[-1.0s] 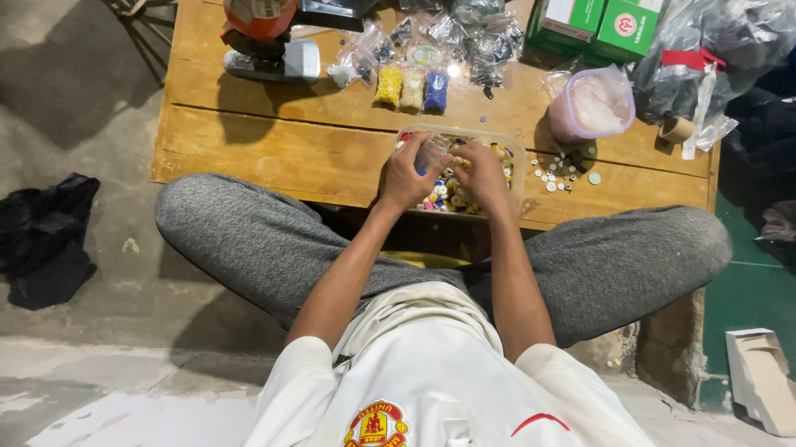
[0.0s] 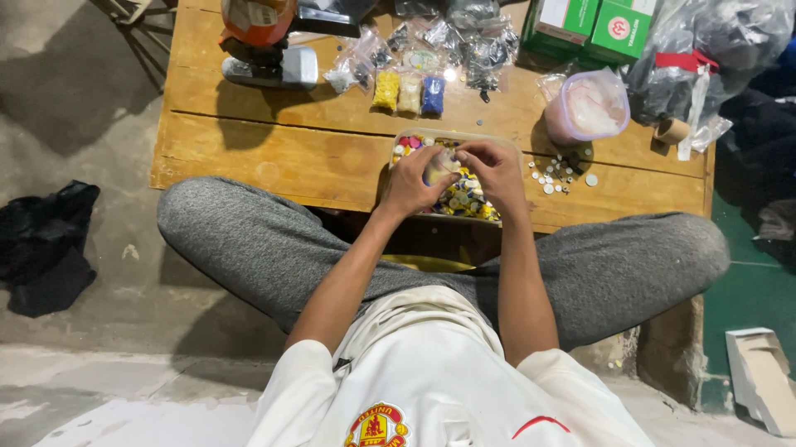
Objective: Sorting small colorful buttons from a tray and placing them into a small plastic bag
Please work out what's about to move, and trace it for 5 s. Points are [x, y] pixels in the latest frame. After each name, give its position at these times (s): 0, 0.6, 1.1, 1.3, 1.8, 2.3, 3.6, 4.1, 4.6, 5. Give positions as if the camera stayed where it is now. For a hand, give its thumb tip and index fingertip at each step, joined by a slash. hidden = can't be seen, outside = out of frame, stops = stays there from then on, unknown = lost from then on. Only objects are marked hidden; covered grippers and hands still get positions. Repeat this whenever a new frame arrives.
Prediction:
small clear plastic bag: [440, 165] [428, 155] [438, 160] [444, 162] [441, 162] [452, 160] [439, 158] [428, 151] [424, 149] [421, 150]
left hand: [458, 178]/[447, 150] [449, 162]/[429, 135] [456, 169]/[444, 147] [459, 175]/[447, 149] [455, 184]/[449, 148] [453, 181]/[456, 159] [458, 176]/[449, 134] [450, 160]/[429, 128] [448, 156]/[423, 130] [443, 153]/[430, 134]
right hand: [455, 152]/[458, 145] [443, 163]/[439, 158] [460, 154]/[466, 145] [459, 150]/[466, 143] [450, 164]/[452, 155] [472, 153]/[473, 146] [453, 164]/[449, 154] [457, 164]/[454, 152] [444, 175]/[440, 168] [450, 171]/[449, 162]

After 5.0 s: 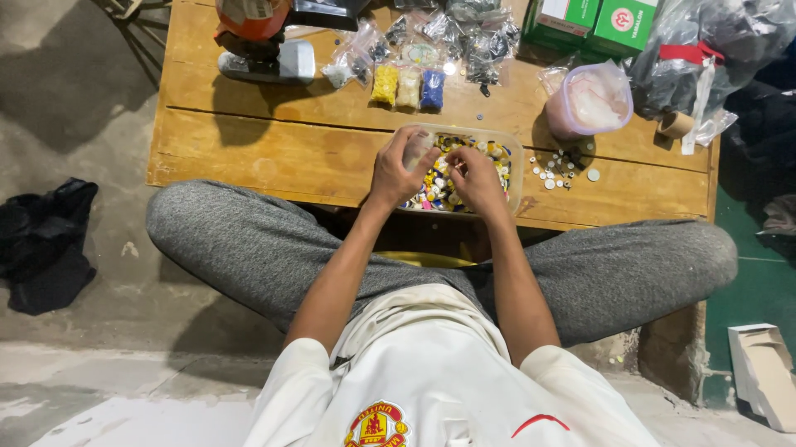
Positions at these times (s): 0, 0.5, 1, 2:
small clear plastic bag: [418, 148] [431, 152] [437, 158] [429, 152]
left hand: [441, 150]/[427, 132] [452, 166]/[436, 132] [455, 171]/[440, 143] [450, 162]/[433, 141]
right hand: [448, 168]/[447, 159] [451, 162]/[452, 160] [467, 145]/[461, 140] [457, 158]/[457, 151]

